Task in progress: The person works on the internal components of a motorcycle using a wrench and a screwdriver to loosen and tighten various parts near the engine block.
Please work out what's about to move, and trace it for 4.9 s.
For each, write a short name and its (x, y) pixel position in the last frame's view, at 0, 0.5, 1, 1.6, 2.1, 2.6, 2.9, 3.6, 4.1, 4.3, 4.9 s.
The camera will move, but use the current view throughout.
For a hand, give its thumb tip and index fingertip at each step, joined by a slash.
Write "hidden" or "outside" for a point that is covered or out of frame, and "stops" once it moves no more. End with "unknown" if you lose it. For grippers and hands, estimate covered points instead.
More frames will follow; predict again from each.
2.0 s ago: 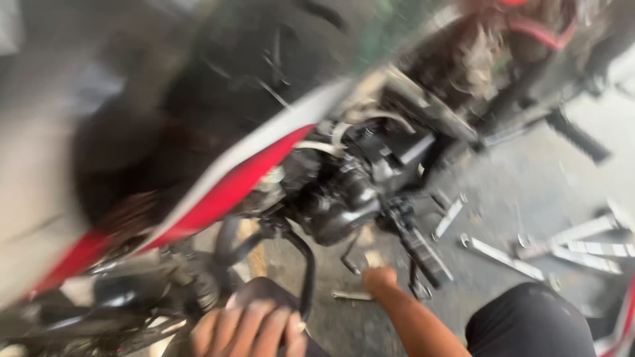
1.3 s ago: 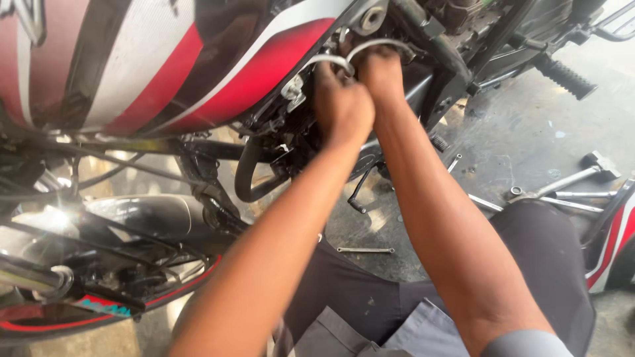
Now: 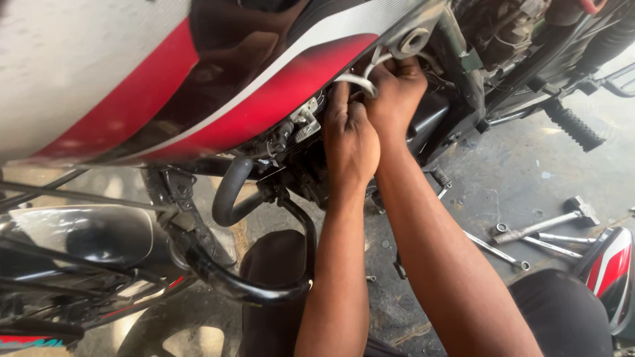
small silver ring wrench: (371, 279) (371, 279) (371, 279) hidden hidden hidden hidden hidden hidden hidden (324, 110)
left hand: (355, 104)/(355, 66) (371, 98)/(365, 89) (367, 103)/(370, 86) (357, 61)/(353, 57) unknown
right hand: (374, 65)/(373, 58) (380, 72)/(380, 70) (388, 67)/(387, 70) (435, 173)/(428, 168) (367, 280)/(367, 272) (352, 271)/(345, 262) (458, 262)/(431, 253) (385, 91)/(407, 95) (390, 103)/(398, 99) (390, 111)/(390, 98) (373, 136)/(376, 113)

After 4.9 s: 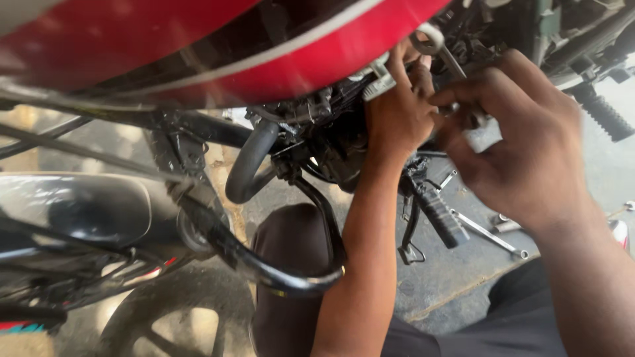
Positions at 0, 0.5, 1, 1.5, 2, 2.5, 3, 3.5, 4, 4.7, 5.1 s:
small silver ring wrench: (456, 74) (442, 100) (506, 40) (491, 45) (434, 97) (460, 75) (426, 105) (469, 77) (432, 102) (469, 46) (424, 106)
left hand: (423, 63)/(408, 36) (426, 60)/(427, 72) (421, 64)/(428, 59) (418, 57)/(430, 76) (406, 51)/(425, 52) (407, 55)/(427, 42) (401, 64)/(420, 48) (405, 73)/(427, 57) (403, 60)/(426, 51) (396, 62)/(420, 44) (399, 60)/(417, 44)
right hand: (436, 123)/(446, 96) (425, 139)/(438, 138) (514, 79)/(517, 68) (486, 83)/(500, 59) (422, 149)/(432, 142) (463, 92)/(477, 106) (419, 151)/(427, 151) (471, 80)/(488, 95) (424, 151)/(436, 152) (474, 59)/(483, 77) (420, 145)/(428, 144)

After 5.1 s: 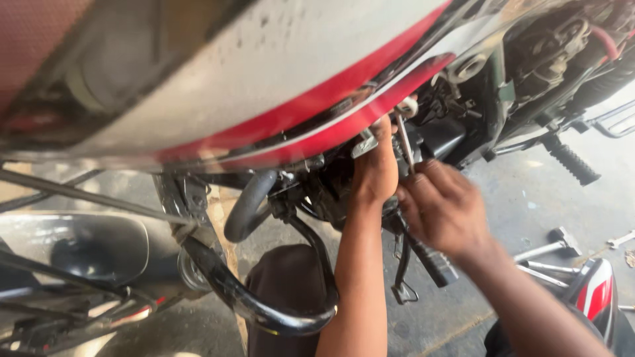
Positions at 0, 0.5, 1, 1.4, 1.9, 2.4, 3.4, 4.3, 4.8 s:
small silver ring wrench: (407, 147) (421, 141) (436, 109) (406, 128) (405, 146) (435, 137) (420, 151) (426, 143) (415, 138)
left hand: (379, 112)/(396, 96) (376, 114)/(398, 95) (376, 116)/(400, 97) (380, 99)/(397, 99) (373, 113)/(405, 93) (375, 117)/(403, 103) (379, 107)/(408, 97) (371, 110)/(406, 97) (368, 118)/(399, 99)
right hand: (401, 185)/(408, 184) (416, 162)/(430, 170) (436, 143)/(454, 153) (402, 183)/(409, 181) (402, 207)/(413, 197) (435, 160)/(441, 158) (409, 191)/(417, 186) (418, 175)/(429, 168) (411, 177)/(430, 176)

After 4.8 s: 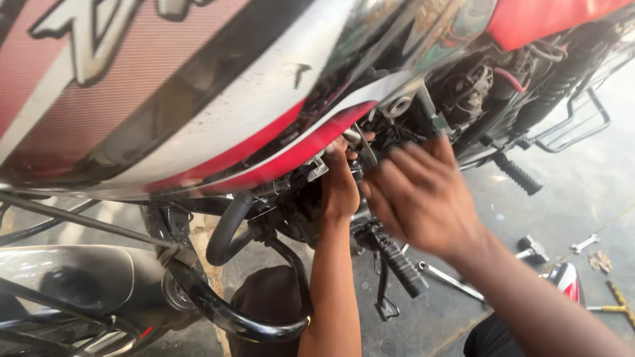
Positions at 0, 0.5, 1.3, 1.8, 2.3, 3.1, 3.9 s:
small silver ring wrench: (368, 157) (368, 165) (369, 160) (368, 169) (377, 144) (373, 161) (356, 164)
right hand: (369, 190)/(385, 187) (371, 213)/(380, 207) (370, 204)/(382, 200) (364, 213)/(372, 207) (377, 183)/(390, 182) (376, 198)/(383, 192) (361, 207)/(365, 201)

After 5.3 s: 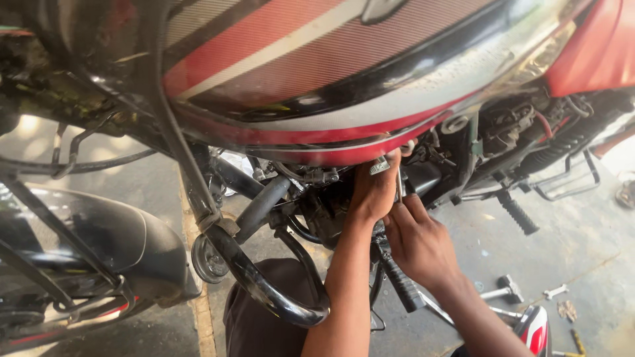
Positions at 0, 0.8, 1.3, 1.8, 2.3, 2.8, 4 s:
small silver ring wrench: (400, 185) (410, 164) (439, 135) (412, 176) (443, 159) (417, 175) (415, 181)
left hand: (393, 142)/(406, 143) (391, 135)/(406, 117) (404, 132)/(412, 128) (383, 152)/(389, 137) (395, 144)/(411, 136) (385, 142)/(408, 135) (389, 147)/(408, 145)
right hand: (394, 217)/(396, 212) (395, 207)/(401, 202) (431, 168)/(438, 167) (400, 203)/(406, 199) (437, 193)/(451, 196) (410, 218)/(418, 213) (405, 215)/(413, 215)

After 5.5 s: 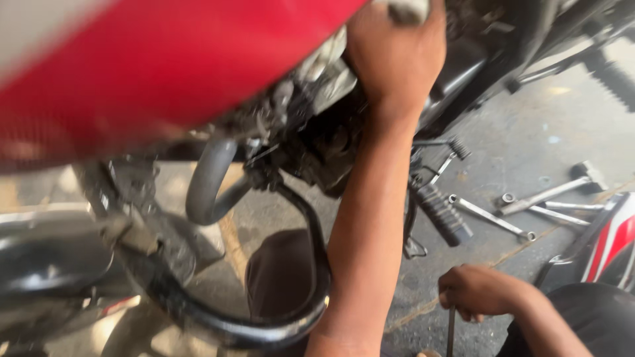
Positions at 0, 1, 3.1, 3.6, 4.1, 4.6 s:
small silver ring wrench: (450, 327) (446, 328) (425, 280) stops
right hand: (444, 299)/(452, 307) (439, 302)/(447, 307) (420, 188)/(414, 190) (409, 27)/outside outside outside

